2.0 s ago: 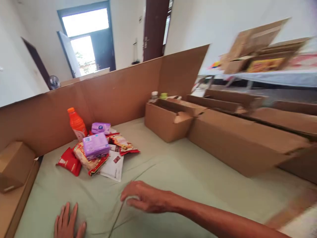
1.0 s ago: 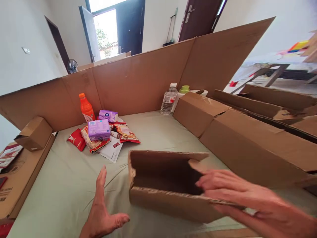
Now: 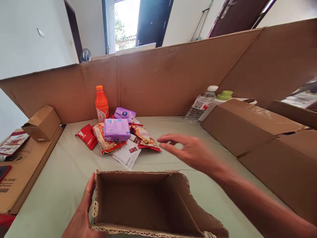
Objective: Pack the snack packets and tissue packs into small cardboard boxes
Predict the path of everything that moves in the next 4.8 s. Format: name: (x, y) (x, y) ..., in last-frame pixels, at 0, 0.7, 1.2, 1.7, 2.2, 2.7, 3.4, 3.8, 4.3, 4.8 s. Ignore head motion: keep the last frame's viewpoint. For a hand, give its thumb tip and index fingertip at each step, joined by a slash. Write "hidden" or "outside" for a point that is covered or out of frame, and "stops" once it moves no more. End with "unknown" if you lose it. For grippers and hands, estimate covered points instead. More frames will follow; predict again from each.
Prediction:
small cardboard box with torn flaps: (149, 205) (148, 203) (148, 204) (148, 204) (148, 204) (153, 219) (146, 211) (151, 206) (148, 201) (147, 200)
purple tissue pack: (117, 129) (125, 128) (182, 159) (190, 164) stops
red and clear snack bag: (106, 140) (106, 140) (106, 140) (112, 135) (195, 94) (158, 155) (130, 201) (140, 197) (140, 197) hidden
left hand: (114, 229)/(92, 173) (105, 232)/(91, 178) (103, 152)/(101, 152) (103, 142)/(102, 141) (98, 201)/(106, 192) (111, 227)/(108, 230) (106, 230)/(111, 229) (103, 229)/(98, 205) (110, 210)/(109, 188) (112, 203)/(121, 190)
right hand: (161, 144)/(157, 144) (130, 140)/(125, 119) (176, 157)/(176, 146) (135, 128)/(133, 135) (194, 129)/(187, 127) unknown

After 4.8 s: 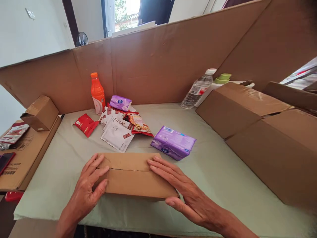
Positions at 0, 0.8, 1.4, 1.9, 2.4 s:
small cardboard box with torn flaps: (133, 175) (131, 175) (140, 176) (103, 175) outside
left hand: (102, 178)/(110, 168) (103, 180)/(112, 171) (112, 211)/(113, 180) (87, 210)/(82, 188) (5, 178)/outside
right hand: (163, 198)/(149, 166) (161, 194)/(147, 171) (171, 184)/(161, 164) (128, 166)/(118, 152) (39, 157)/(38, 142)

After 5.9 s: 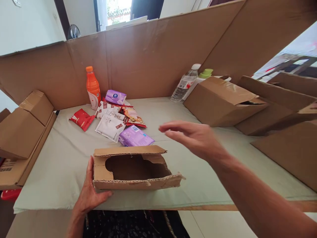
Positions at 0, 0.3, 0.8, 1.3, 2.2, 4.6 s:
small taped cardboard box: (133, 170) (134, 170) (139, 173) (137, 161) (142, 166) (127, 165)
purple tissue pack: (136, 138) (131, 138) (130, 138) (165, 140) (168, 135) hidden
left hand: (111, 190)/(90, 157) (114, 187)/(94, 155) (116, 190)/(97, 157) (116, 179)/(98, 148) unknown
right hand: (162, 136)/(155, 132) (135, 148)/(129, 131) (132, 148)/(126, 129) (165, 141)/(157, 132) (144, 170)/(131, 166) unknown

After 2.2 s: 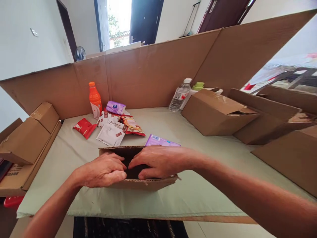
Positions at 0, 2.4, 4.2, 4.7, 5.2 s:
small taped cardboard box: (139, 171) (124, 169) (126, 160) (125, 150) (126, 151)
purple tissue pack: (161, 142) hidden (108, 150) stops
purple tissue pack: (116, 108) (116, 108) (116, 108) (113, 109) (123, 96)

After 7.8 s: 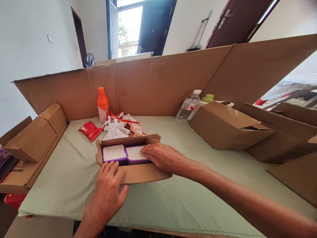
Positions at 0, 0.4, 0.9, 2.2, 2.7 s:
small taped cardboard box: (133, 161) (134, 157) (135, 153) (134, 154) (118, 165)
left hand: (121, 183)/(126, 172) (117, 181)/(127, 174) (110, 176)/(118, 174) (110, 159)/(112, 152) (103, 194)/(105, 173)
right hand: (148, 154)/(143, 157) (142, 140)/(131, 139) (147, 133)/(139, 132) (153, 158)/(141, 149) (144, 160)/(135, 152)

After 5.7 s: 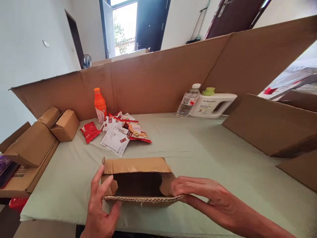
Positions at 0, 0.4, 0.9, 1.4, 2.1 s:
small brown cardboard box: (140, 182) (138, 186) (139, 175) (139, 179) (129, 184)
left hand: (113, 196)/(111, 177) (104, 198)/(112, 200) (93, 194)/(112, 195) (119, 191)/(114, 188) (107, 191)/(103, 195)

